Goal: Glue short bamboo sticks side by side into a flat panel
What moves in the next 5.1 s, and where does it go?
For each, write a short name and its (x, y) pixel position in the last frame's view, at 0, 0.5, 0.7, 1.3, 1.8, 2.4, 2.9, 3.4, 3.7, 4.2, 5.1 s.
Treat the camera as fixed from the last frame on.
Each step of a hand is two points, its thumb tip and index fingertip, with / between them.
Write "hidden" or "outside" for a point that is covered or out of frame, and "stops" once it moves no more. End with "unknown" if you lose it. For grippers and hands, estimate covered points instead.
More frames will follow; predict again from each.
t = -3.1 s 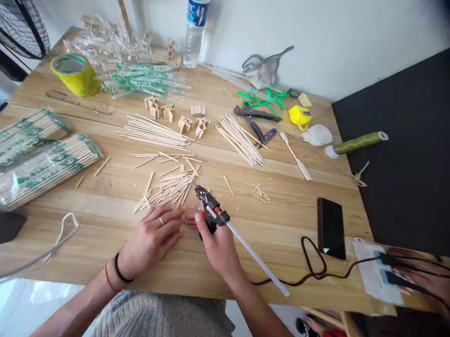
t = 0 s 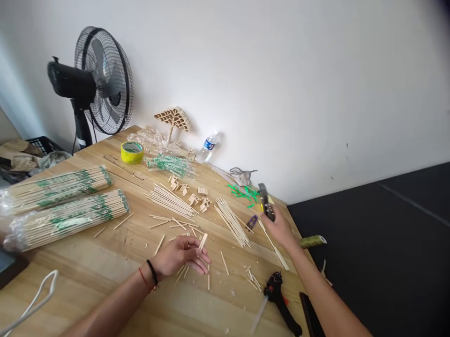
black cutting pliers: (266, 201) (239, 253) (239, 260) (233, 265) (235, 267) (237, 268) (237, 276) (238, 292) (234, 292) stops
pair of short bamboo sticks: (202, 243) (217, 267) (219, 271) (218, 281) (217, 281) (217, 280) (221, 278) (223, 296) (223, 298) (222, 299) (214, 306)
left hand: (207, 250)/(206, 255) (223, 278)/(216, 286) (225, 279)/(218, 282) (229, 282)/(219, 291) (229, 285)/(218, 292) (229, 285)/(220, 294) (228, 286)/(219, 296) (228, 304)/(222, 314) (227, 308)/(223, 317) (228, 314)/(223, 320) (231, 328)/(218, 329)
right hand: (258, 206)/(261, 205) (220, 256)/(217, 263) (222, 264)/(220, 274) (221, 271)/(220, 274) (217, 272)/(218, 274) (219, 270)/(221, 276) (233, 278)/(233, 263) (254, 296)/(239, 275) (251, 293)/(236, 275) (248, 287)/(235, 275) (240, 278)/(238, 280)

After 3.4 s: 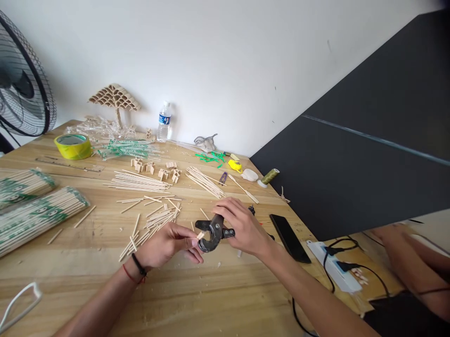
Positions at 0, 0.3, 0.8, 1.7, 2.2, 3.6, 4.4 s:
black cutting pliers: (214, 231) (211, 231) (210, 231) (212, 232) (211, 183) (199, 163) (204, 165)
pair of short bamboo sticks: (200, 237) (200, 238) (198, 239) (192, 247) (190, 225) (193, 225) (196, 233)
left hand: (203, 239)/(204, 252) (203, 242)/(204, 254) (202, 244)/(205, 255) (207, 253)/(201, 263) (197, 227)/(195, 238) (198, 223)/(197, 237) (205, 234)/(203, 241)
right hand: (229, 228)/(211, 217) (225, 227)/(208, 218) (222, 223)/(208, 218) (215, 220)/(214, 223) (212, 189)/(215, 189) (201, 162)/(203, 157) (192, 222)/(192, 226)

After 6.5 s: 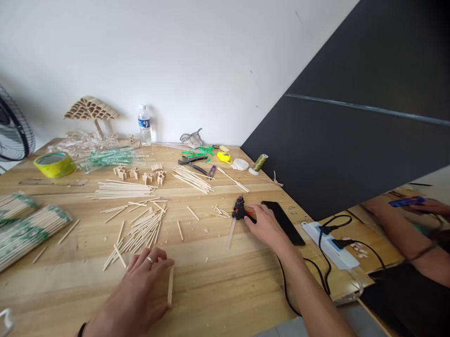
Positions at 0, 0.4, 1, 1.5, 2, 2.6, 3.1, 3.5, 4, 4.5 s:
black hot glue gun: (240, 210) (246, 208) (224, 304) (205, 311) (205, 313) (206, 312) (205, 307) (203, 303) (198, 299) (198, 295)
left hand: (158, 296)/(177, 266) (157, 305)/(167, 267) (163, 302)/(170, 271) (162, 297)/(169, 273) (155, 289)/(167, 276) (155, 287)/(167, 276) (156, 289)/(166, 277) (156, 288)/(166, 278) (156, 289)/(167, 279) (155, 289)/(167, 284)
right hand: (245, 216)/(243, 209) (248, 218)/(248, 213) (204, 310)/(219, 321) (191, 313)/(204, 329) (194, 317)/(200, 329) (199, 319)/(200, 327) (202, 313)/(201, 322) (201, 311)/(203, 321) (196, 305)/(201, 314) (197, 304)/(200, 312)

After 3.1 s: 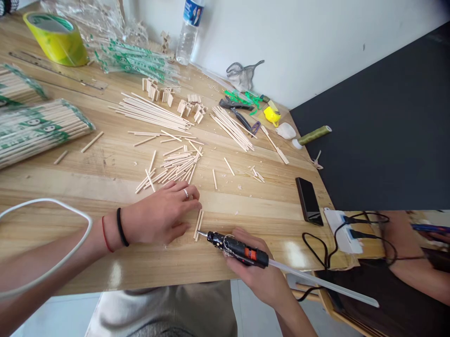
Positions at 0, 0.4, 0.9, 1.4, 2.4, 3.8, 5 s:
black hot glue gun: (238, 249) (238, 246) (238, 244) (238, 241) (249, 242) (267, 196) (267, 196)
left hand: (187, 223)/(199, 216) (188, 222)/(199, 216) (187, 223)/(199, 217) (186, 223)/(199, 222) (186, 216)/(197, 213) (191, 239)/(201, 218) (193, 235)/(203, 217)
right hand: (228, 251)/(227, 257) (228, 250)/(231, 257) (227, 245)/(232, 253) (227, 244)/(231, 251) (231, 242)/(231, 247) (204, 239)/(201, 214) (200, 242)/(203, 217)

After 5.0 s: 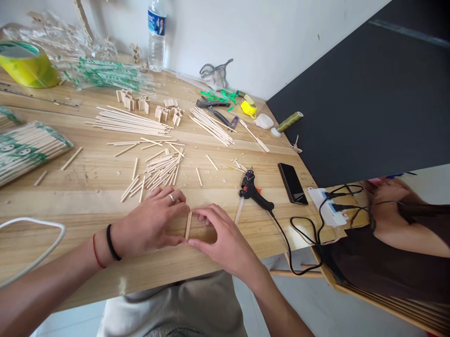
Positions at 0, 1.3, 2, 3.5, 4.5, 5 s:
pair of short bamboo sticks: (188, 227) (189, 230) (189, 230) (188, 229) (176, 187) (155, 167)
left hand: (184, 234)/(191, 215) (186, 238)/(192, 217) (189, 237)/(192, 220) (187, 237)/(193, 221) (172, 198)/(171, 176) (157, 178)/(147, 160)
right hand: (191, 240)/(191, 216) (191, 243)/(189, 219) (191, 243)/(190, 219) (188, 244)/(189, 217) (197, 197)/(188, 199) (160, 173)/(163, 172)

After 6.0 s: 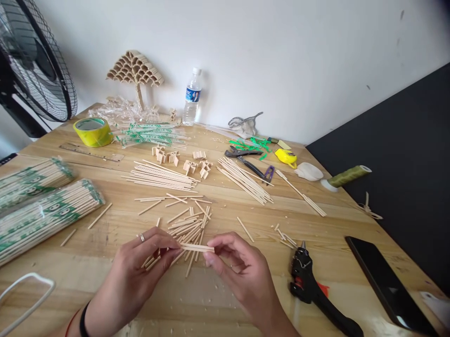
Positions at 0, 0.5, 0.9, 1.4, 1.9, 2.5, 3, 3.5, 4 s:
black hot glue gun: (304, 275) (304, 275) (304, 275) (304, 275) (304, 275) (304, 275) (303, 273) (290, 259) (329, 292)
pair of short bamboo sticks: (198, 248) (194, 248) (193, 250) (188, 246) (206, 227) (226, 278) (228, 274) stops
left hand: (174, 248)/(181, 251) (174, 250)/(182, 253) (172, 251)/(181, 257) (172, 247)/(177, 249) (167, 236)/(174, 232) (161, 234)/(152, 239) (168, 256)/(168, 231) (161, 266)/(167, 243) (191, 283)/(189, 263)
right hand: (205, 252)/(205, 250) (205, 254)/(208, 251) (204, 257)/(209, 258) (202, 252)/(202, 252) (221, 236)/(217, 236) (247, 291)/(241, 291) (331, 303)/(316, 283) (314, 290)/(301, 268) (349, 324)/(325, 311)

